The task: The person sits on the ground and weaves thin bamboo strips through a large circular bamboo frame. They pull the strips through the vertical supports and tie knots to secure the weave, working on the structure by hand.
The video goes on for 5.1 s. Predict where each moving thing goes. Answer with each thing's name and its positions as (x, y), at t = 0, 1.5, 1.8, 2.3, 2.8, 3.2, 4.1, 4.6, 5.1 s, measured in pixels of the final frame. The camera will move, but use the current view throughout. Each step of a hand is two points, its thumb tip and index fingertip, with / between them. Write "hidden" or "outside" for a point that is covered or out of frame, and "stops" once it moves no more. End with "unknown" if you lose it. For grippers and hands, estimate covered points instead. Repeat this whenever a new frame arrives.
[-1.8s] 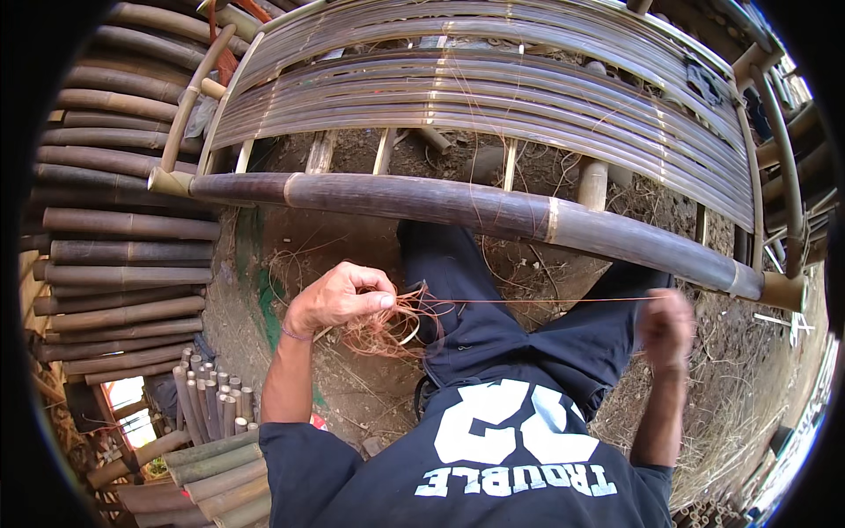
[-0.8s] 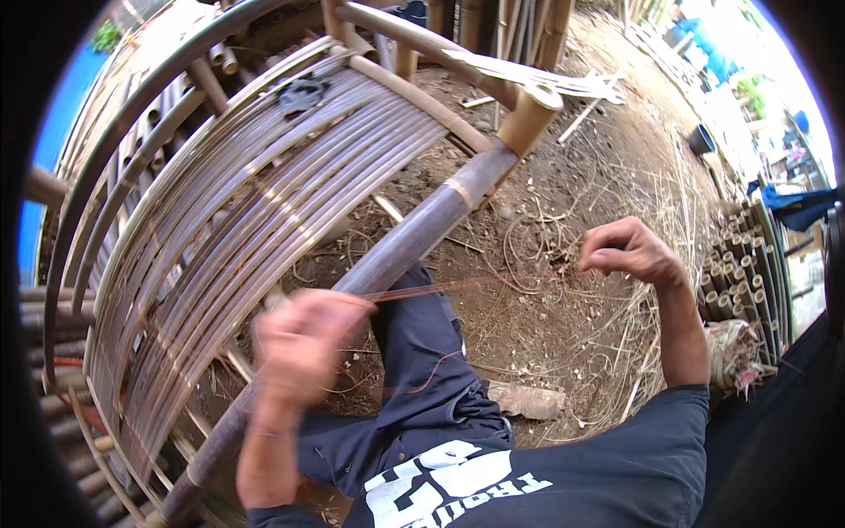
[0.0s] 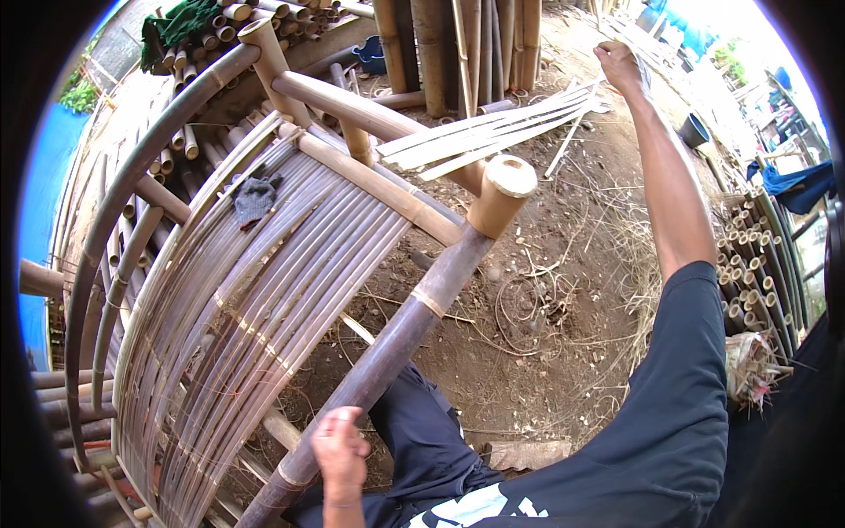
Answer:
left hand: (346, 410)/(353, 412) (533, 328)/(542, 332) (527, 305)/(537, 306) (534, 322)/(543, 326) (477, 443)/(472, 419) outside outside outside outside
right hand: (591, 49)/(593, 50) (574, 232)/(590, 205) (530, 390)/(511, 393) (538, 381)/(498, 351) (638, 178)/(632, 170) (451, 372)/(421, 362) outside (252, 520)/(251, 524) (618, 232)/(624, 208)

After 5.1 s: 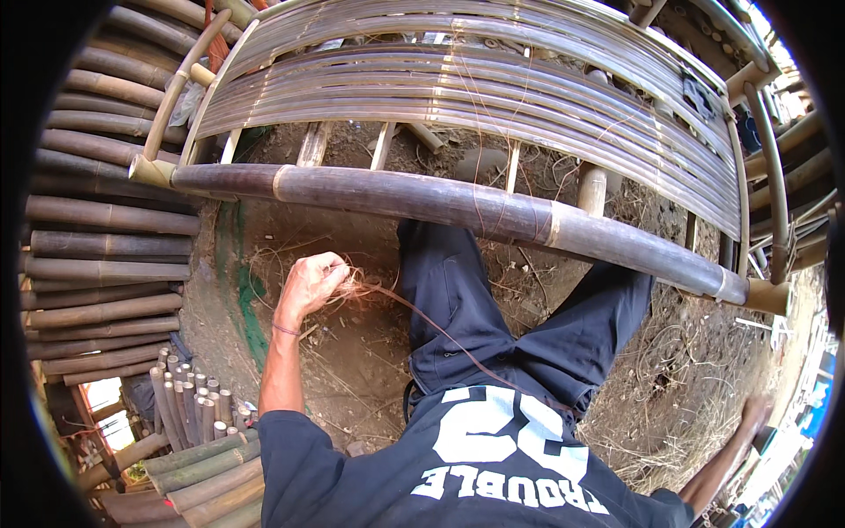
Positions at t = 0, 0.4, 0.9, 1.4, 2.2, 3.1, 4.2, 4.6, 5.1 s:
tangled bundle of thin orange strips: (357, 285) (324, 268) (386, 282) hidden hidden hidden hidden (374, 281) (374, 281)
long thin orange binding strip: (469, 356) (395, 299) (569, 308) (584, 317) (484, 384) (683, 364) hidden hidden hidden
left hand: (344, 266)/(341, 270) (309, 239)/(304, 242) (357, 257)/(353, 241) (432, 311)/(431, 303) (289, 257)/(286, 259) (698, 318)/(678, 319) (458, 258)/(453, 251) (329, 299)/(321, 298) (373, 280)/(370, 281)
right hand: (759, 387)/(770, 382) (427, 346)/(437, 336) (707, 338)/(697, 342) (745, 323)/(739, 316) (766, 427)/(767, 427) (705, 445)/(698, 441) (787, 276)/(781, 268) (771, 298)/(772, 293) (713, 279)/(714, 263)

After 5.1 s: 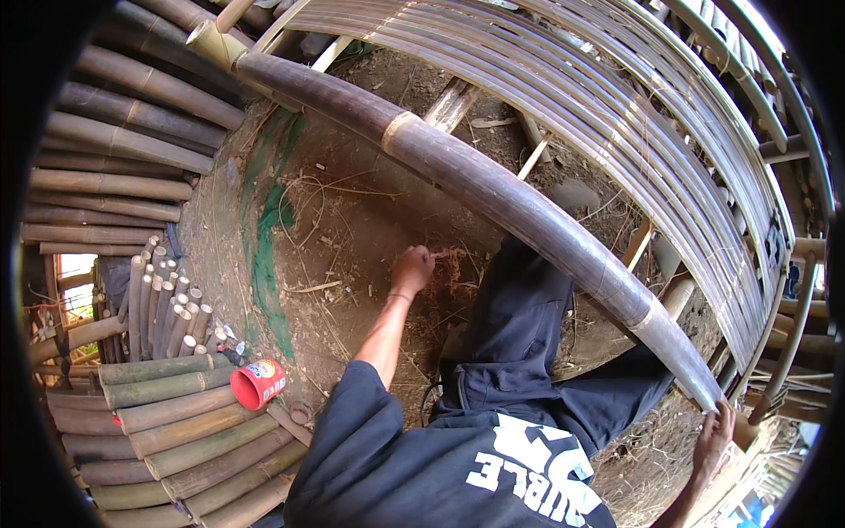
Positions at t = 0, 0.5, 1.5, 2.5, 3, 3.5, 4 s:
tangled bundle of thin orange strips: (446, 271) (478, 355) (490, 306) (504, 267) (376, 201) hidden hidden
long thin orange binding strip: hidden hidden (547, 399) (556, 362) (656, 401) (632, 425) (611, 443)
left hand: (430, 258)/(426, 257) (475, 353)/(476, 345) (483, 261)/(473, 256) (508, 220)/(496, 215) (345, 155)/(333, 162) (667, 476)/(692, 419) (663, 437)/(658, 429)
right hand: (713, 414)/(720, 402) (525, 361)/(526, 309) (658, 492)/(660, 499) (588, 402)/(622, 382) (708, 465)/(707, 454) (750, 445)/(750, 431) outside

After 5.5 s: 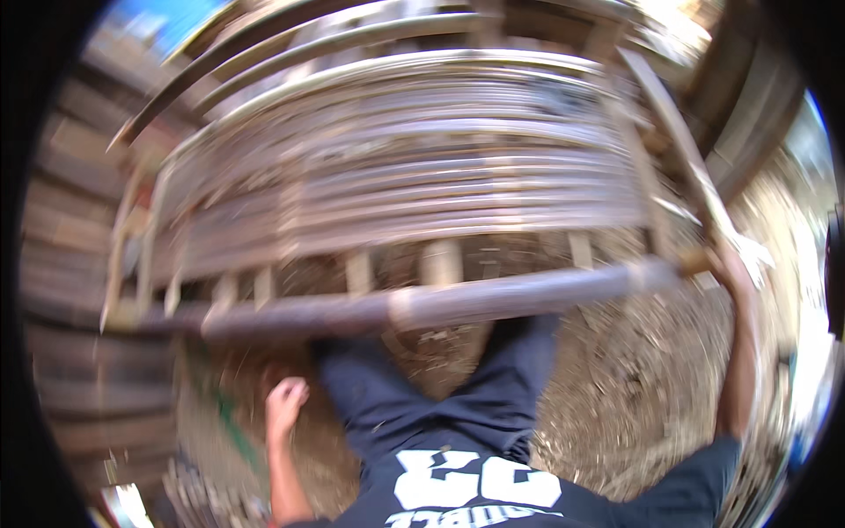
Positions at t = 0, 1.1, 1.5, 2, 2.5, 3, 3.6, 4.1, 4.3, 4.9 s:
tangled bundle of thin orange strips: hidden (272, 378) (286, 407) (401, 356) (314, 371) hidden hidden hidden hidden hidden
long thin orange binding strip: hidden hidden hidden hidden (468, 395) (383, 403) (475, 398) (606, 372) (605, 325) hidden
left hand: (299, 390)/(302, 389) (252, 388)/(256, 389) (245, 398)/(241, 400) (368, 376)/(368, 358) (280, 369)/(277, 367) (356, 403)/(351, 383) (335, 387)/(330, 378) (570, 361)/(578, 358) (518, 239)/(522, 245) (676, 332)/(673, 327)
right hand: (711, 241)/(709, 240) (387, 378)/(371, 363) (247, 411)/(243, 390) (443, 271)/(421, 269) (738, 328)/(738, 326) (408, 421)/(416, 401) (693, 347)/(694, 345) (652, 378)/(646, 376) (683, 379)/(673, 380) (698, 393)/(716, 348)

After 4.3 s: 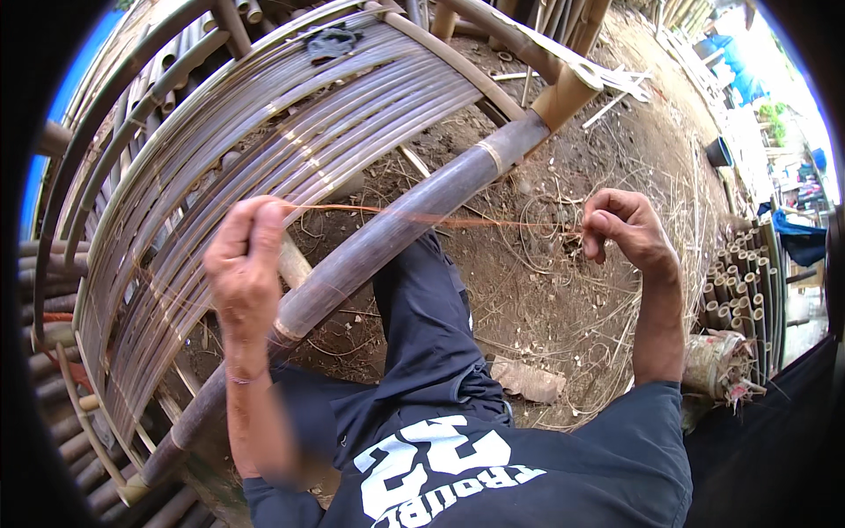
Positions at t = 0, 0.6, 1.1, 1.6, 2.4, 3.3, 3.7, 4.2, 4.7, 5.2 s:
tangled bundle of thin orange strips: hidden hidden hidden hidden (319, 412) (242, 466) (248, 465) (298, 402) (274, 462) (268, 456)
left hand: (276, 204)/(292, 205) (528, 173)/(521, 170) (552, 171)/(545, 156) (396, 339)/(389, 318) (301, 461)/(290, 471) (247, 471)/(252, 468) (228, 462)/(230, 464) (305, 399)/(292, 408) (251, 474)/(257, 466) (250, 469)/(255, 473)
right hand: (592, 216)/(582, 223) (621, 221)/(614, 163) (742, 277)/(740, 280) (628, 47)/(623, 41) (574, 168)/(578, 142) (277, 446)/(242, 435) (251, 445)/(258, 442) (316, 367)/(305, 351) (275, 418)/(258, 407) (235, 425)/(236, 429)

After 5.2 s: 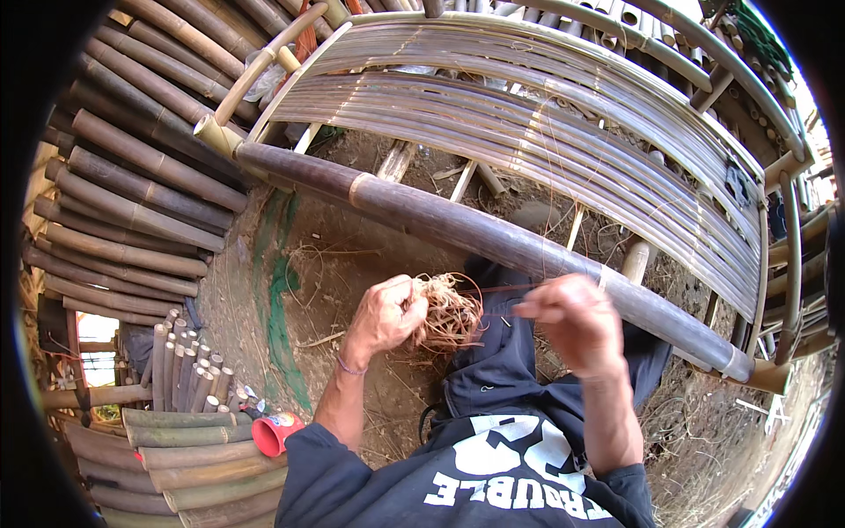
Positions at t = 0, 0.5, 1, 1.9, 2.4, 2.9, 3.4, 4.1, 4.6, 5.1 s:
tangled bundle of thin orange strips: (445, 313) (469, 299) (448, 280) (374, 287) (455, 264) (458, 253) (479, 303) (630, 379) (570, 400) (608, 367)
left hand: (421, 299)/(415, 306) (426, 267)/(423, 238) (419, 246)/(412, 237) (353, 248)/(357, 252) (433, 244)/(438, 223) (328, 198)/(366, 180) (297, 218)/(301, 216) (485, 271)/(484, 231) (624, 375)/(618, 391) (618, 352)/(623, 358)
right hand: (571, 298)/(556, 296) (719, 399)/(711, 402) (684, 435)/(682, 443) (713, 473)/(705, 476) (538, 375)/(564, 333) (581, 349)/(563, 361) (706, 402)/(698, 398) (726, 413)/(718, 410) (744, 383)/(743, 379) (600, 392)/(617, 381)

